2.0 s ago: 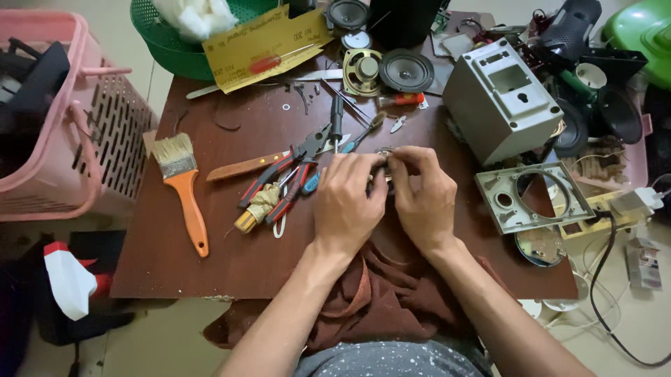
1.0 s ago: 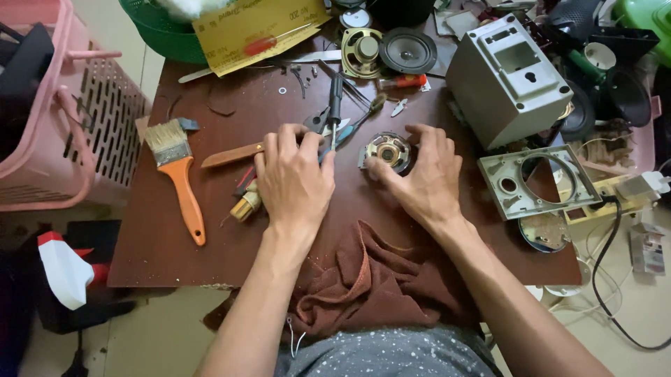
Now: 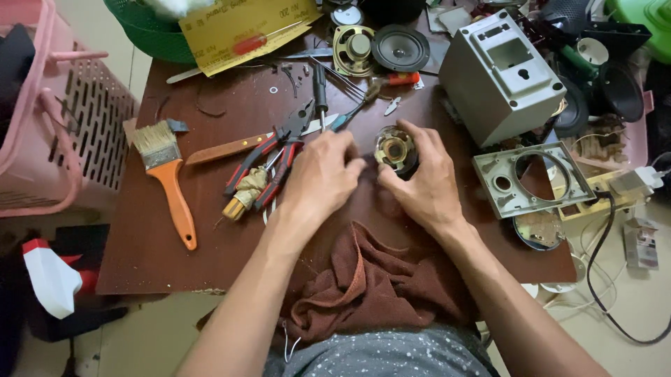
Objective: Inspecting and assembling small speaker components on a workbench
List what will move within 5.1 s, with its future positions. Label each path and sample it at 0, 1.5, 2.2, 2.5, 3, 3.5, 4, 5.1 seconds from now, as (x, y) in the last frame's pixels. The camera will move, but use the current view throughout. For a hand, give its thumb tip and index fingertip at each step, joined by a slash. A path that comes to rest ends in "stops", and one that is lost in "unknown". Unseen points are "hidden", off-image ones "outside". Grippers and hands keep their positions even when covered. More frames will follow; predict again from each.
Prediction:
small round speaker driver with brass centre: (394, 150) (385, 156) stops
right hand: (381, 170)/(398, 120) (367, 178)/(382, 126) (366, 173)/(385, 127) (365, 172)/(387, 130) (364, 174)/(389, 129) stops

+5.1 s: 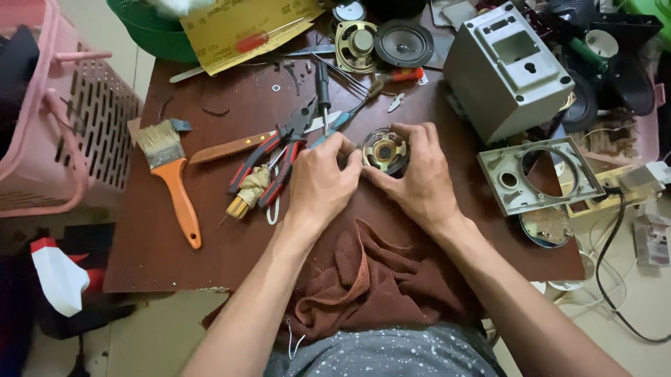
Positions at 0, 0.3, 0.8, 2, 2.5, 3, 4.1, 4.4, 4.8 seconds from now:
left hand: (357, 156)/(354, 158) (359, 159)/(353, 164) (361, 158)/(356, 163) (354, 148)/(357, 140) (356, 149)/(361, 146) (352, 151)/(357, 147) (354, 153)/(353, 149) (355, 158)/(357, 156) (353, 157)/(355, 155)
right hand: (366, 170)/(395, 126) (365, 172)/(396, 125) (364, 171)/(397, 124) (363, 176)/(388, 127) (362, 178)/(386, 129) (362, 178)/(386, 131) (366, 174)/(390, 131) (366, 174)/(381, 122) (364, 174)/(382, 122)

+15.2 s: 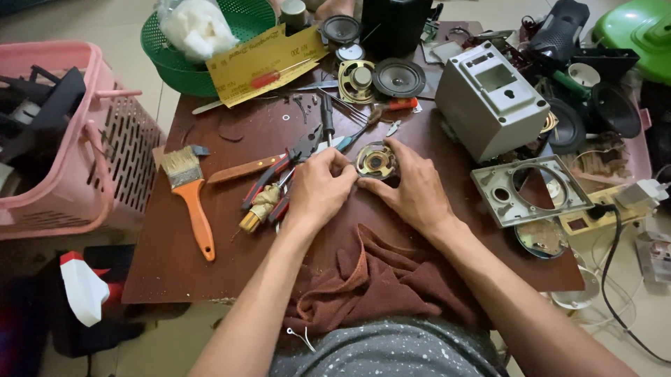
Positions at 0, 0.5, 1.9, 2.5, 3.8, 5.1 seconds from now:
left hand: (350, 173)/(351, 173) (347, 162)/(342, 159) (360, 164)/(355, 166) (358, 164)/(355, 166) (345, 159)/(351, 156) (354, 167)/(351, 170)
right hand: (364, 183)/(385, 139) (374, 173)/(364, 156) (366, 175)/(371, 170) (377, 169)/(378, 169) (375, 193)/(383, 145) (370, 191)/(376, 139)

